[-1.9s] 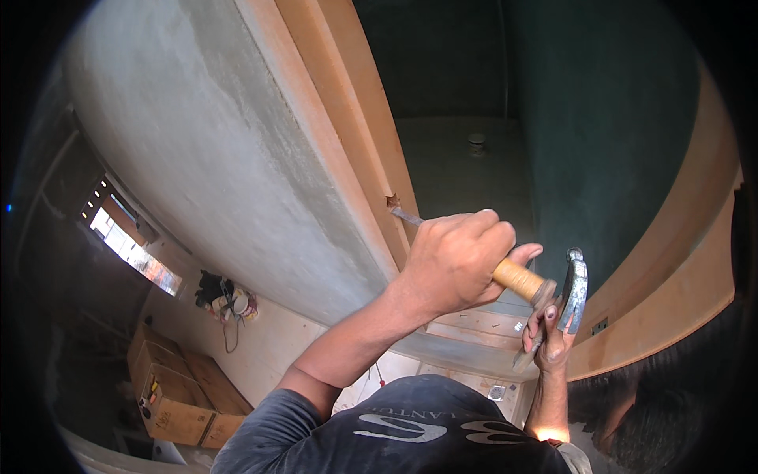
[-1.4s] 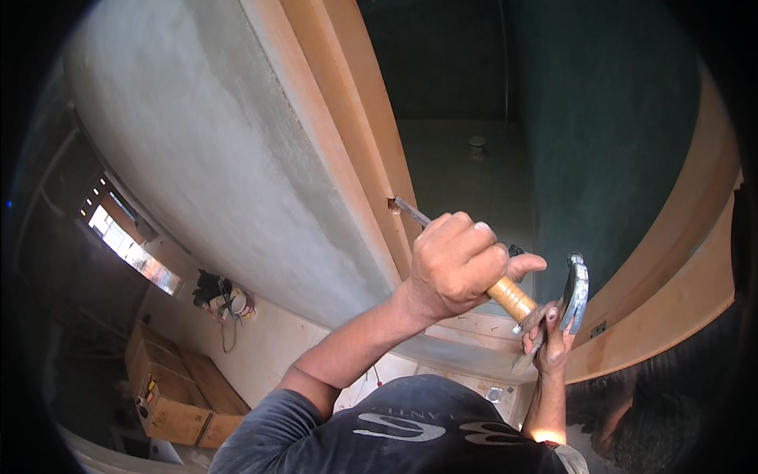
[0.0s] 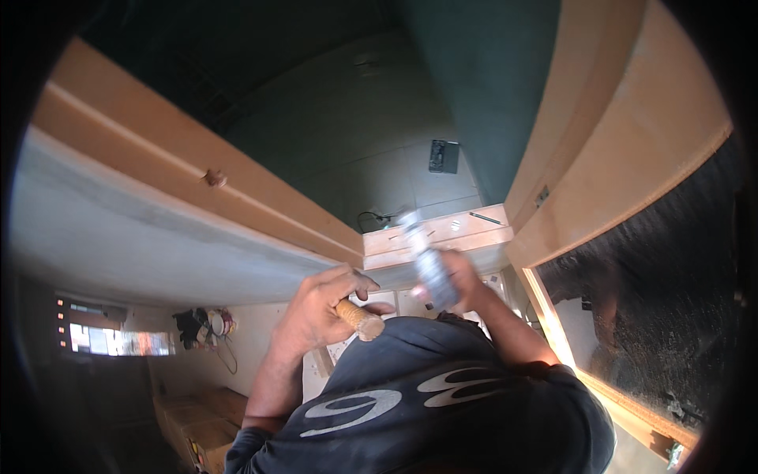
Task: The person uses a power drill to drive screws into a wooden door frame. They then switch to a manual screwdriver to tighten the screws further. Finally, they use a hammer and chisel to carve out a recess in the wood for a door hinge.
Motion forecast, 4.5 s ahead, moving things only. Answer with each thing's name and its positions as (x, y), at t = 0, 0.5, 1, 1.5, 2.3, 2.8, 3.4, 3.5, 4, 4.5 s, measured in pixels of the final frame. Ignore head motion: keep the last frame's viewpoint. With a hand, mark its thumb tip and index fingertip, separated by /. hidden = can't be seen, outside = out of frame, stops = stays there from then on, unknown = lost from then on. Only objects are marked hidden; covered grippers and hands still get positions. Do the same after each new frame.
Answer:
wooden-handled chisel: (353, 315) (322, 351) (302, 345) (339, 324) (339, 324) (345, 308) (352, 312) (344, 310) (374, 314) (391, 232)
steel claw hammer: (429, 265) (339, 325) (317, 321) (346, 302) (347, 299) (352, 286) (351, 280) (340, 278) (298, 287) (260, 299)
left hand: (380, 316)/(371, 287) (371, 329)/(364, 309) (346, 311)/(336, 307) (372, 300)/(359, 295) (364, 312)/(354, 295) (358, 312)/(352, 292) (367, 314)/(357, 292) (366, 316)/(357, 288) (303, 301)/(315, 281) (259, 286)/(267, 289)
right hand: (416, 293)/(421, 278) (366, 338)/(355, 323) (391, 290)/(382, 266) (400, 244)/(392, 238) (361, 283)/(339, 264) (400, 232)/(398, 218) (360, 318)/(343, 289) (353, 325)/(334, 297) (389, 315)/(403, 285) (406, 260)/(389, 229)

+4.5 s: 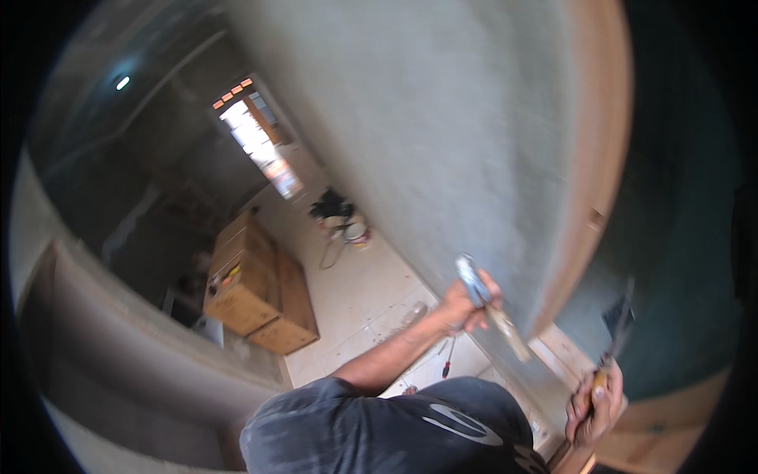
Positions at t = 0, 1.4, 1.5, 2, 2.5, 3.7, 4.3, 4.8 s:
wooden-handled chisel: (609, 359) (607, 299) (623, 296) (564, 262) (592, 300) (577, 288) (556, 267) (585, 291)
steel claw hammer: (480, 292) (426, 360) (417, 365) (432, 349) (381, 369) (409, 375) (414, 373) (411, 385)
left hand: (492, 284)/(490, 291) (442, 369)/(440, 367) (432, 371)/(430, 370) (448, 360)/(444, 357) (394, 377)/(391, 375) (422, 382)/(416, 381) (428, 380)/(421, 382) (426, 391)/(418, 394)
right hand: (601, 385)/(604, 353) (606, 321)/(608, 296) (622, 319)/(614, 304) (549, 276)/(555, 260) (584, 323)/(590, 294) (570, 303)/(573, 283) (544, 272)/(545, 254) (586, 294)/(572, 306)

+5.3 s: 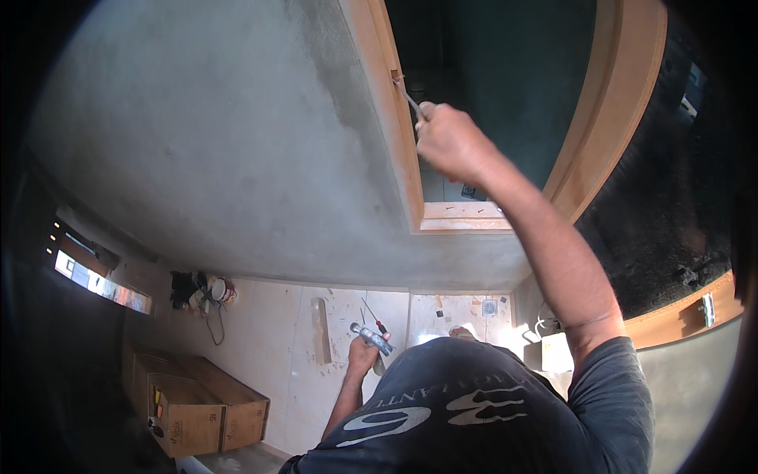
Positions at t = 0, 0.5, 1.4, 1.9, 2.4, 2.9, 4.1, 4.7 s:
wooden-handled chisel: (420, 116) (475, 83) (424, 76) (395, 99) (441, 78) (501, 184) (463, 132) (406, 84)
steel claw hammer: (372, 339) (356, 364) (358, 364) (361, 360) (359, 364) (353, 371) (363, 358) (361, 374)
small shiny metal latch piece: (501, 207) (501, 207) (501, 207) hidden hidden hidden (441, 132) (401, 69)
left hand: (387, 337)/(379, 345) (368, 356)/(366, 364) (376, 361)/(373, 363) (382, 360)/(379, 359) (376, 367)/(372, 361) (372, 375)/(367, 369) (380, 367)/(376, 361) (386, 373)/(382, 366)
right hand: (429, 129)/(421, 133) (464, 107)/(463, 97) (404, 84)/(397, 85) (394, 100)/(387, 86) (416, 84)/(422, 90) (492, 191)/(494, 189) (433, 139)/(433, 136) (380, 86)/(383, 86)

